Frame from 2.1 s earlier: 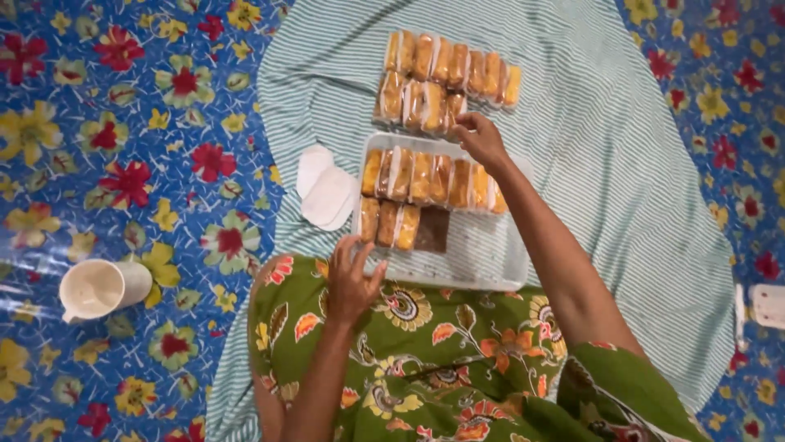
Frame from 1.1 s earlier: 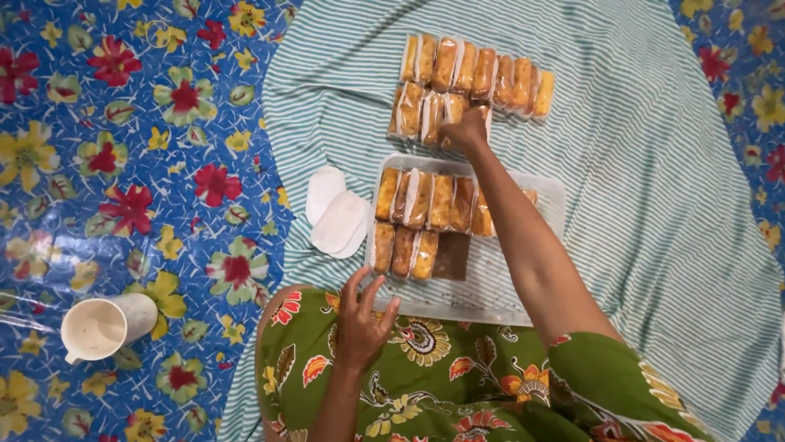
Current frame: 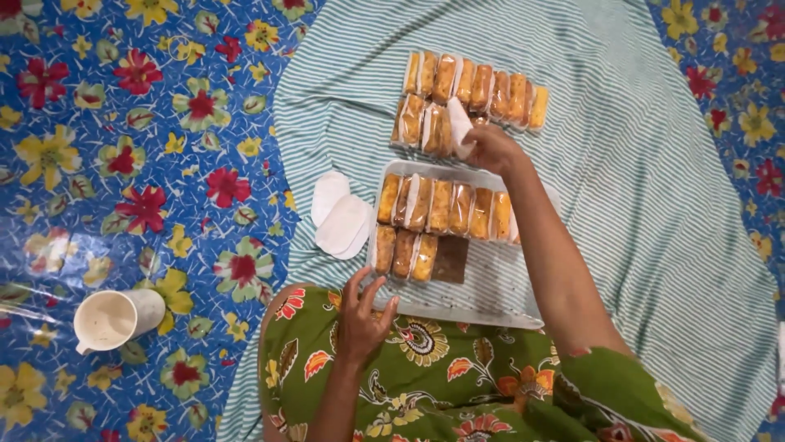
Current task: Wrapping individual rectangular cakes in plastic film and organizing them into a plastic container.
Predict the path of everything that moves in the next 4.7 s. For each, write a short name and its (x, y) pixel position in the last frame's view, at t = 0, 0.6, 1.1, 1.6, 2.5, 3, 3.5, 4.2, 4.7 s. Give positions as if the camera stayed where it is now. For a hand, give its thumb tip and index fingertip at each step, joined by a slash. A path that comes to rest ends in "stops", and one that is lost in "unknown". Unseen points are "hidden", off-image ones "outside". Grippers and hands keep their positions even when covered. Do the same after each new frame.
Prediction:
plastic-wrapped golden rectangular cake: (462, 126) (496, 272) (538, 378) (551, 370) (541, 370) (556, 373) (557, 380) (579, 367) (577, 360)
left hand: (394, 298)/(383, 279) (480, 331)/(469, 302) (500, 401)/(502, 361) (515, 399)/(506, 363) (523, 424)/(515, 359) (522, 421)/(515, 377) (519, 418)/(507, 383) (517, 403)/(511, 392) (528, 404)/(523, 400)
right hand: (462, 146)/(468, 134) (475, 291)/(474, 255) (547, 359)/(510, 327) (563, 359)/(543, 329) (534, 353)/(526, 327) (568, 355)/(543, 335) (570, 356)/(551, 342) (590, 343)/(574, 327) (584, 342)/(572, 321)

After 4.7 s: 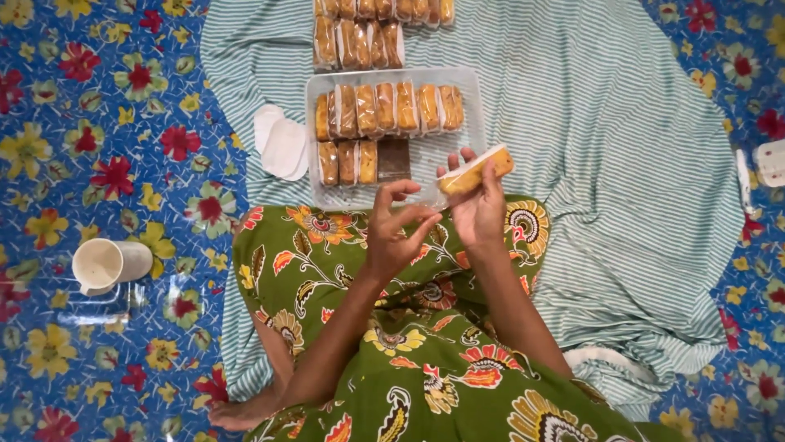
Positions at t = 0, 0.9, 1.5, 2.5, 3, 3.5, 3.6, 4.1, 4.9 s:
plastic-wrapped golden rectangular cake: (475, 171) (474, 175) (477, 182) (466, 172) (464, 173) (463, 177) (463, 178) (462, 184) (470, 175)
left hand: (439, 216)/(432, 213) (432, 212)/(430, 190) (426, 219)/(415, 191) (426, 213)/(431, 205) (434, 203)/(431, 205) (439, 216)/(433, 213) (437, 217)/(430, 210) (440, 219)/(431, 208) (445, 226)/(438, 208)
right hand: (493, 166)/(483, 156) (496, 170)/(481, 159) (496, 174)/(483, 162) (479, 166)/(474, 150) (477, 166)/(471, 150) (481, 167)/(457, 157) (477, 168)/(449, 162) (431, 219)/(470, 169) (440, 204)/(475, 166)

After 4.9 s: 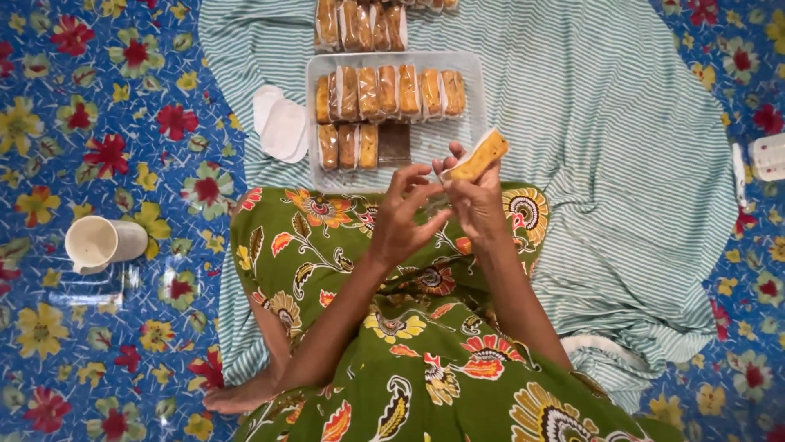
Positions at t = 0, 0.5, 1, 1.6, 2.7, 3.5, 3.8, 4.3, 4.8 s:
plastic-wrapped golden rectangular cake: (476, 157) (461, 167) (453, 176) (433, 203) (419, 244) (428, 236) (423, 240) (424, 239) (433, 243)
left hand: (450, 209)/(443, 189) (431, 197)/(429, 191) (433, 198)/(429, 198) (430, 207)/(414, 200) (436, 230)/(429, 216) (425, 215)/(417, 198) (414, 207)/(413, 204) (420, 216)/(417, 207) (412, 228)/(415, 218)
right hand: (444, 186)/(481, 150) (478, 156)/(444, 165) (461, 167)/(441, 159) (433, 203)/(421, 184) (418, 285)/(411, 253) (428, 283)/(414, 236) (427, 287)/(410, 234) (424, 285)/(407, 235) (428, 288)/(414, 246)

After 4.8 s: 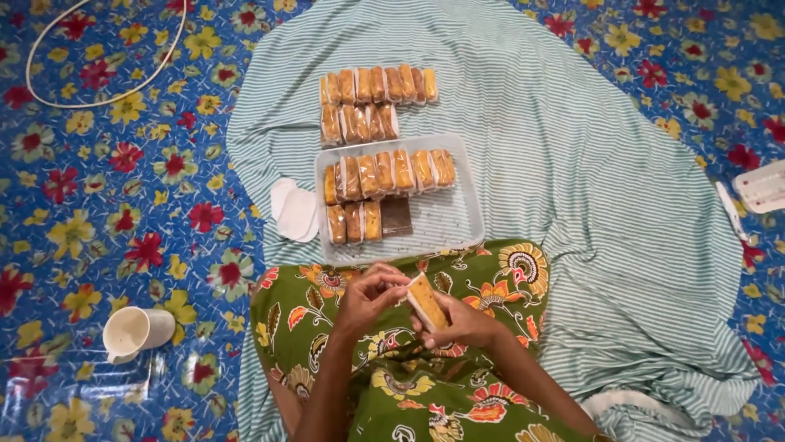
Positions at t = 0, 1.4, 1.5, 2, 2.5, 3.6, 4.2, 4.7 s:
plastic-wrapped golden rectangular cake: (426, 303) (418, 315) (415, 318) (416, 326) (421, 315) (411, 246) (416, 265) (423, 276)
left hand: (404, 292)/(407, 282) (403, 289)/(414, 286) (401, 291)/(409, 291) (392, 280)/(394, 289) (409, 285)/(416, 290) (388, 223)/(392, 224) (396, 245)/(398, 243) (400, 254)/(405, 246)
right hand: (425, 348)/(410, 309) (432, 354)/(398, 315) (429, 356)/(401, 326) (428, 365)/(397, 330) (431, 355)/(403, 321) (403, 287)/(396, 254) (408, 308)/(402, 273) (417, 317)/(410, 283)

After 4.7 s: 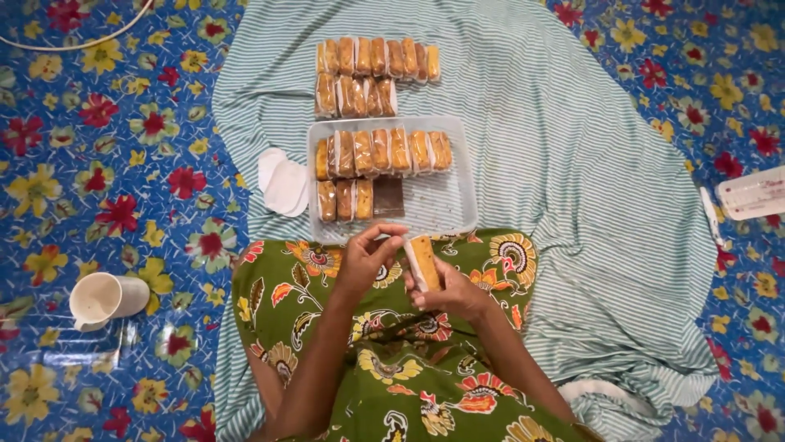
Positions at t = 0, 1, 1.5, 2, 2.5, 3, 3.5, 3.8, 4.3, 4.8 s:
plastic-wrapped golden rectangular cake: (422, 264) (417, 261) (420, 257) (418, 264) (420, 275) (419, 271) (414, 270) (431, 239) (445, 225) (442, 238)
left hand: (401, 240)/(405, 232) (399, 241)/(401, 238) (395, 238)/(397, 229) (391, 234)/(394, 233) (402, 250)/(403, 249) (396, 250)/(400, 238) (386, 236)/(388, 236) (407, 248)/(404, 240) (424, 254)/(418, 246) (436, 266)/(415, 241)
right hand: (412, 305)/(407, 270) (410, 303)/(405, 269) (412, 298)/(406, 262) (413, 307)/(405, 270) (415, 323)/(404, 275) (412, 316)/(405, 268) (407, 316)/(400, 270) (425, 248)/(421, 229) (453, 224)/(439, 218) (447, 240)/(434, 231)

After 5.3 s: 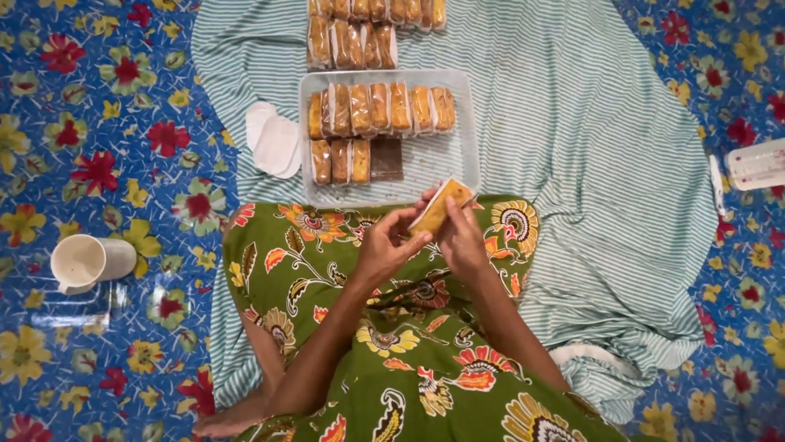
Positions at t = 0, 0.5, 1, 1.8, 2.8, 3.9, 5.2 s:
plastic-wrapped golden rectangular cake: (439, 209) (435, 213) (422, 213) (417, 230) (382, 165) (374, 160) (374, 160)
left hand: (431, 241)/(419, 215) (425, 247)/(418, 229) (416, 243)/(407, 226) (406, 249)/(400, 226) (272, 224)/(263, 216) (272, 221)/(267, 216) (334, 212)/(309, 188)
right hand: (452, 203)/(441, 190) (463, 186)/(450, 175) (416, 230)/(432, 202) (410, 252)/(429, 216) (383, 176)/(391, 160) (395, 188)/(402, 172) (356, 197)/(367, 171)

